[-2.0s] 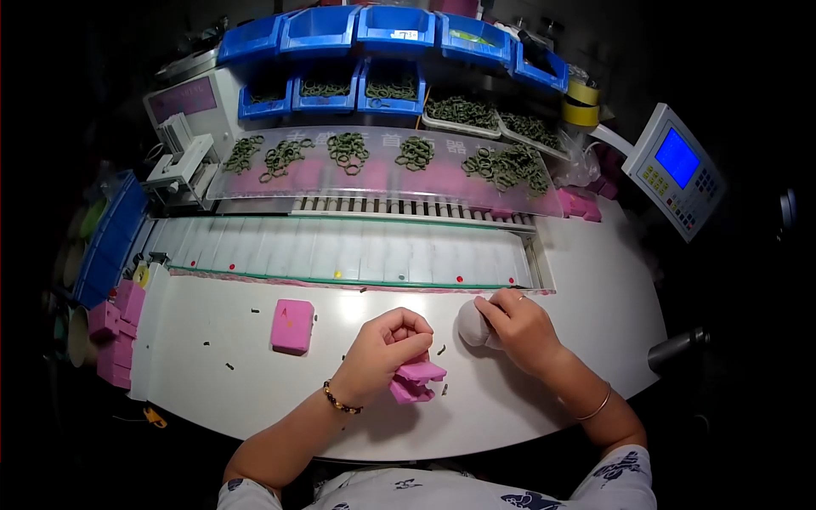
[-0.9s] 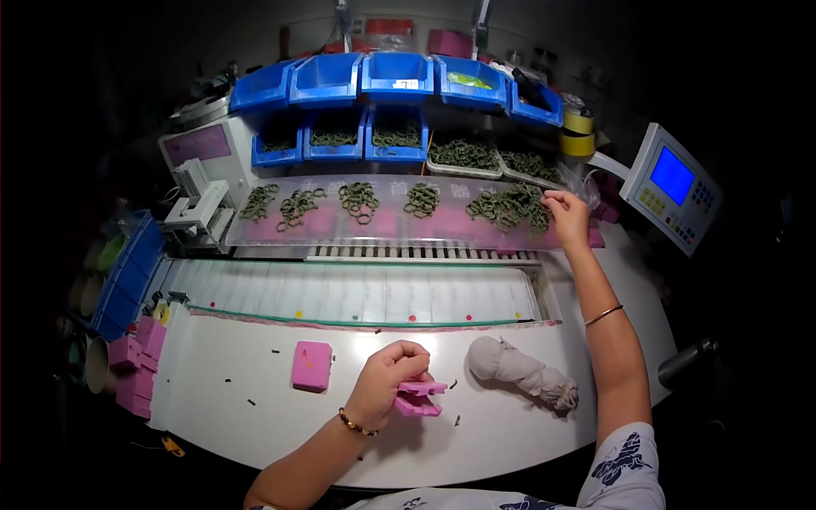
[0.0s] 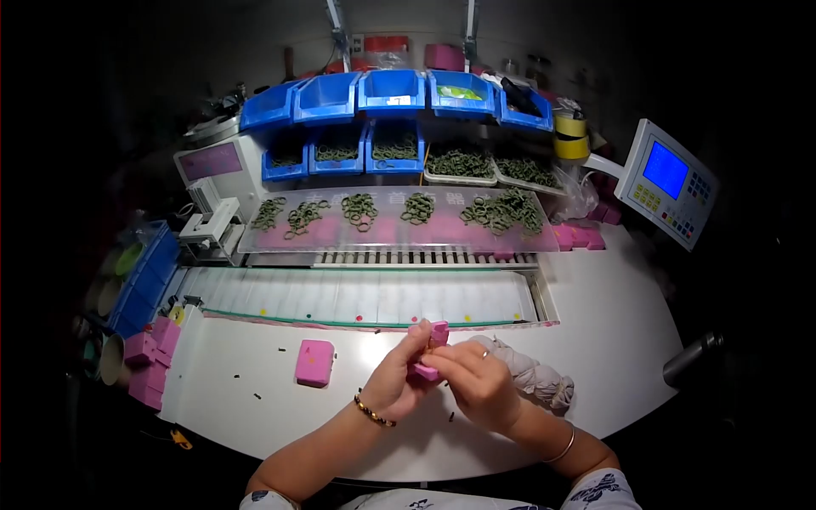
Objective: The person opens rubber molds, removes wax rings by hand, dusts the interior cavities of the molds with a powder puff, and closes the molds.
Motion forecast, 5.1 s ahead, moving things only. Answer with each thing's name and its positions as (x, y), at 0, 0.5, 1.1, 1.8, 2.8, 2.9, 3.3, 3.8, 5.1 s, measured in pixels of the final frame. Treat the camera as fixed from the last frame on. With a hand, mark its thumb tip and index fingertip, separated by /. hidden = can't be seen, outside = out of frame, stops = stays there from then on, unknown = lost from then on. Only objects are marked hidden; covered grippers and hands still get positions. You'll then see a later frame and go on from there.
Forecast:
pink rubber mold: (431, 353) (403, 356) (405, 378) (364, 335) (290, 348) (288, 320) (253, 284) (198, 285) (198, 285)
pink rubber mold: (315, 362) (315, 362) (315, 362) (315, 362) (315, 362) (315, 362) (315, 362) (330, 362) (374, 352)
gray cloth powder puff: (523, 372) (497, 364) (457, 373) (489, 373) (464, 383) stops
left hand: (413, 321)/(435, 329) (401, 309)/(416, 317) (401, 331)/(416, 334) (379, 308)/(403, 315) (392, 359)/(373, 334) (350, 328)/(332, 308) (280, 292)/(265, 280) (346, 375)/(322, 337) (357, 310)/(377, 328)
right hand: (449, 373)/(430, 358) (501, 380)/(483, 341) (483, 384)/(448, 366) (501, 380)/(478, 355) (404, 345)/(405, 322) (400, 357)/(399, 327) (392, 377)/(387, 353) (391, 375)/(388, 350) (374, 399)/(370, 386)

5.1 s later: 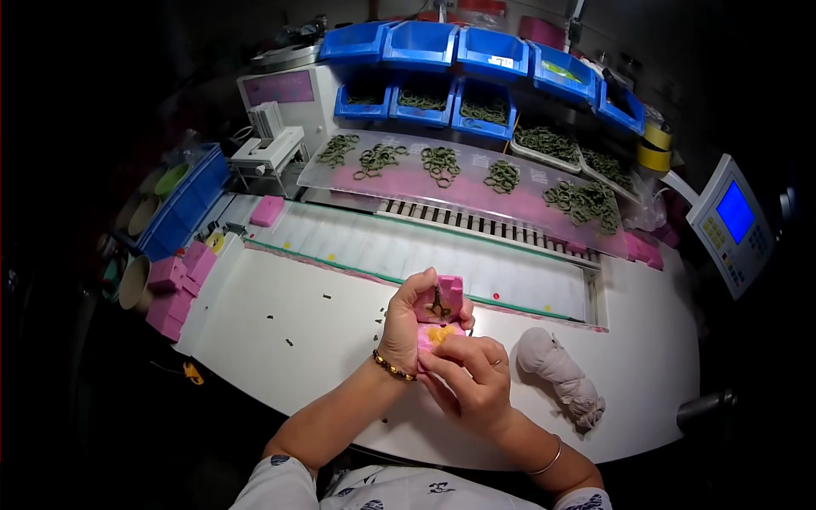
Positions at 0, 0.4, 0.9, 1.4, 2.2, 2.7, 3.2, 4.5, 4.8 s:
pink rubber mold: (440, 321) (448, 352) (445, 362) (447, 368) (460, 352) (450, 349) (448, 344) (445, 340) (481, 333)
green wax ring: (437, 303) (450, 338) (491, 315) (476, 332) (480, 326) (494, 309) (493, 309) hidden hidden
left hand: (433, 272)/(450, 296) (454, 301)/(443, 321) (459, 299)/(471, 308) (471, 326)/(472, 332) (477, 333)/(482, 319) (455, 297)/(449, 270) (422, 315)/(435, 279) (415, 279)/(443, 286) (466, 297)/(494, 312)
right hand: (428, 373)/(431, 359) (458, 344)/(468, 324) (501, 319)/(509, 313) (482, 336)/(488, 327) (491, 330)/(491, 333) (509, 319)/(513, 317) (506, 319)/(510, 317) (571, 289)/(574, 283) (490, 363)/(488, 344)

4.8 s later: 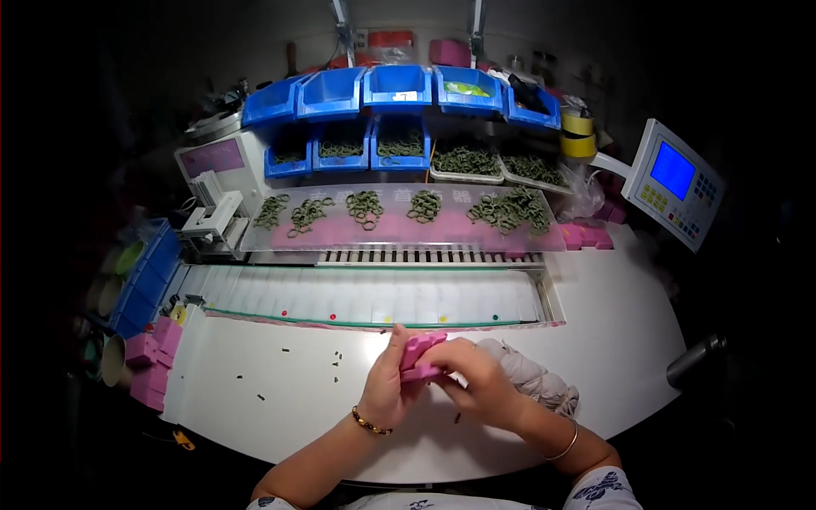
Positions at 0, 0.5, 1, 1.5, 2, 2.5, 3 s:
pink rubber mold: (422, 357) (406, 342) (425, 361) (412, 361) (371, 331) (419, 359) (417, 382)
gray cloth powder puff: (528, 376) (528, 376) (504, 334) (463, 348) (501, 367) (533, 387) (533, 387)
left hand: (399, 328)/(431, 336) (389, 297)/(421, 322) (406, 317)/(432, 331) (397, 318)/(409, 330) (344, 303)/(380, 312) (410, 361)/(415, 345) (389, 403)/(415, 369)
right hand: (437, 382)/(427, 366) (456, 390)/(434, 373) (521, 348)/(507, 307) (472, 372)/(436, 350) (516, 373)/(487, 346) (425, 368)/(428, 347) (429, 372)/(425, 350)

